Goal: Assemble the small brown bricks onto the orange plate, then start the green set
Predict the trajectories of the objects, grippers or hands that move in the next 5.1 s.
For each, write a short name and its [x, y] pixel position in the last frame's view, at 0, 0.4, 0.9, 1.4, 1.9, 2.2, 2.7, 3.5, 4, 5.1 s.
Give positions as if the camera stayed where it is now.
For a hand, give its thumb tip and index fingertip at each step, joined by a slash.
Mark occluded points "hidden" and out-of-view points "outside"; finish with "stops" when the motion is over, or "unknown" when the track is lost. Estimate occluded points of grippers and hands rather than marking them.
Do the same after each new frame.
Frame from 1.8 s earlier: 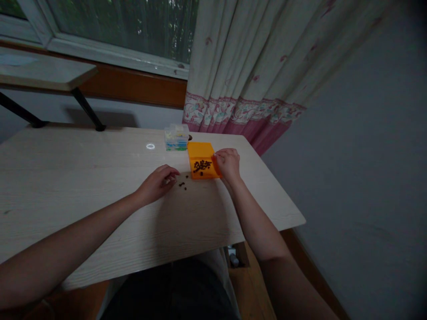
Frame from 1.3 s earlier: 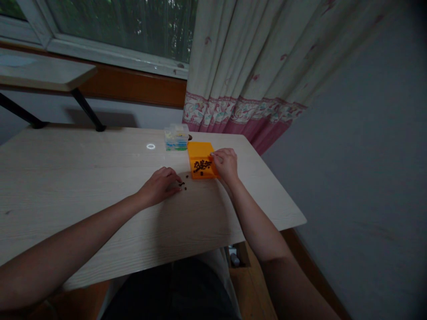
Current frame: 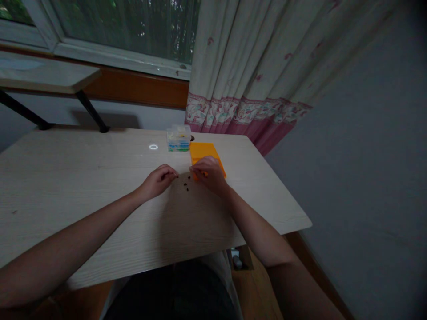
orange brick separator tool: [198, 172] [187, 181] [186, 181] [191, 176] [196, 171] [199, 168] [211, 167] hidden hidden [214, 163]
left hand: [176, 174]/[176, 178] [176, 172]/[175, 177] [177, 172]/[175, 177] [176, 172]/[175, 176] [176, 171]/[176, 177] [173, 169]/[178, 174] [174, 170]/[178, 175] [175, 171]/[179, 177] [175, 172]/[178, 177] [180, 187]/[187, 181]
right hand: [192, 169]/[191, 170] [179, 178]/[176, 174] [181, 178]/[175, 176] [181, 178]/[174, 176] [183, 176]/[178, 176] [196, 164]/[194, 164] [204, 164]/[203, 165] [207, 171]/[205, 170] [206, 172]/[205, 171] [208, 161]/[206, 159]

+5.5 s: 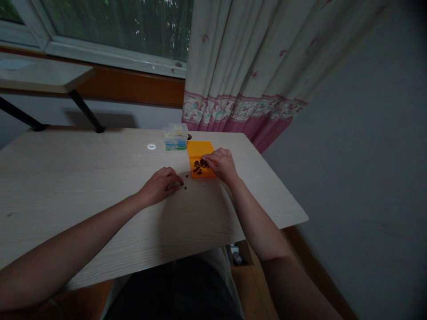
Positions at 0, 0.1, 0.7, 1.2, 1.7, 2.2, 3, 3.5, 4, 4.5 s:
orange brick separator tool: [211, 161] [211, 161] [211, 162] [197, 173] [185, 179] [185, 179] [203, 166] hidden hidden hidden
small brown brick: [182, 183] [181, 185] [179, 185] [176, 177] [175, 175] [175, 174] hidden hidden hidden hidden
left hand: [180, 186]/[183, 184] [180, 187]/[182, 184] [179, 184]/[178, 184] [174, 174]/[174, 179] stops
right hand: [205, 159]/[202, 158] [205, 159]/[202, 158] [205, 159]/[203, 159] [189, 172]/[187, 170] [177, 179]/[175, 176] [177, 179]/[175, 177] [194, 164]/[193, 163] [203, 165]/[201, 164] [205, 169]/[204, 168] [206, 170]/[204, 168]

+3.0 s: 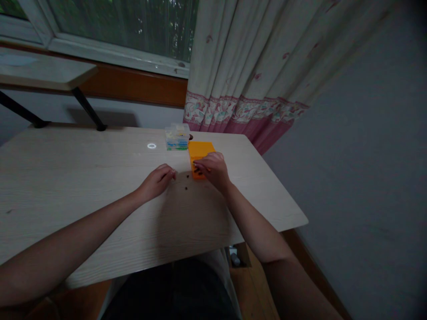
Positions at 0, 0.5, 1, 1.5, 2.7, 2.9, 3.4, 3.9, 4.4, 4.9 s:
orange brick separator tool: [204, 167] hidden hidden hidden [215, 162] [215, 161] [214, 162] [214, 162] [196, 176] [186, 180]
small brown brick: [186, 188] [186, 188] [186, 188] [186, 188] [186, 188] [185, 189] [184, 191] [180, 184] [177, 176] [176, 173]
left hand: [174, 172]/[174, 179] [175, 172]/[175, 180] [175, 173]/[175, 181] [175, 173]/[175, 181] [181, 191]/[187, 187] [182, 192]/[186, 189] [183, 193]/[185, 190] [183, 189]/[182, 190] [176, 174]/[175, 179] [176, 172]/[174, 176]
right hand: [195, 165]/[193, 164] [204, 165]/[202, 165] [206, 170]/[204, 169] [206, 170]/[205, 169] [208, 158]/[206, 158] [208, 159]/[205, 158] [207, 159]/[204, 159] [206, 160]/[204, 159] [186, 175]/[184, 173] [178, 177]/[175, 175]

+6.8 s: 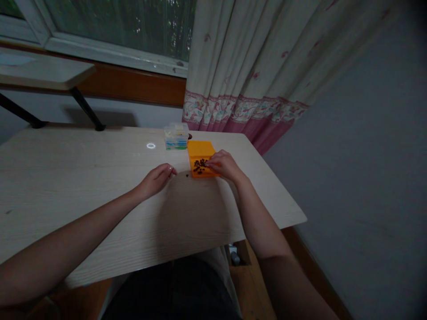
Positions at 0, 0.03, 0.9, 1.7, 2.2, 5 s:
orange brick separator tool: [216, 164] [216, 164] [218, 166] [198, 175] [194, 178] [217, 165]
small brown brick: hidden hidden hidden [177, 173] [177, 173] [160, 184]
left hand: [173, 168]/[176, 176] [173, 168]/[176, 176] [172, 168]/[175, 176] [175, 172]/[176, 175] [174, 171]/[177, 175] [165, 188]/[153, 186]
right hand: [207, 165]/[205, 165] [207, 165]/[205, 165] [209, 167]/[207, 167] [191, 175]/[189, 173] [189, 178]/[188, 176] [211, 163]/[212, 165]

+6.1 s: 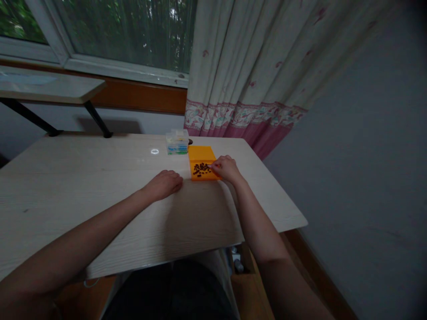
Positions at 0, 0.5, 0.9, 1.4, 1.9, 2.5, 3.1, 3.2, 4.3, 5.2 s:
orange brick separator tool: [218, 167] [214, 164] [193, 176] [190, 179] [190, 180] [201, 174] [216, 164] [217, 163] [220, 164] [206, 169]
small brown brick: [173, 185] [181, 184] stops
left hand: [181, 185]/[177, 187] [175, 167]/[175, 174] [178, 168]/[179, 174] [179, 169]/[180, 175] [179, 170]/[176, 181] [177, 169]/[182, 175] [178, 176]/[179, 178] [178, 179]/[179, 180] [179, 181]/[180, 181] [180, 184]/[179, 184]
right hand: [210, 165]/[212, 167] [205, 161]/[205, 162] [184, 173]/[182, 169] [182, 175]/[180, 172] [182, 176]/[181, 174] [194, 169]/[192, 168] [211, 160]/[209, 159] [213, 159]/[211, 159] [214, 161]/[212, 161] [198, 167]/[199, 168]

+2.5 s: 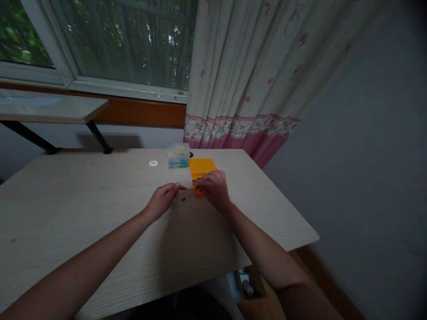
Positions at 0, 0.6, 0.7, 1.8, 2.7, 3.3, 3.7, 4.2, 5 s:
orange brick separator tool: [204, 188] [218, 177] [219, 176] [222, 177] [209, 183] [195, 193] [195, 194] [194, 194] [219, 181]
small brown brick: [183, 199] [183, 199] [183, 199] [184, 200] [183, 199] [183, 190] [183, 191] [182, 191] hidden
left hand: [179, 185]/[184, 190] [180, 192]/[181, 194] [180, 195]/[181, 196] [181, 197]/[182, 197] [182, 199]/[181, 200] [181, 190]/[181, 193] [183, 191]/[182, 196] [182, 190]/[182, 195] [179, 187]/[180, 193]
right hand: [197, 184]/[194, 182] [213, 173]/[211, 172] [214, 172]/[213, 172] [215, 174]/[214, 174] [201, 181]/[201, 182] [188, 194]/[185, 189] [187, 194]/[183, 191] [187, 193]/[183, 192] [212, 178]/[209, 177]

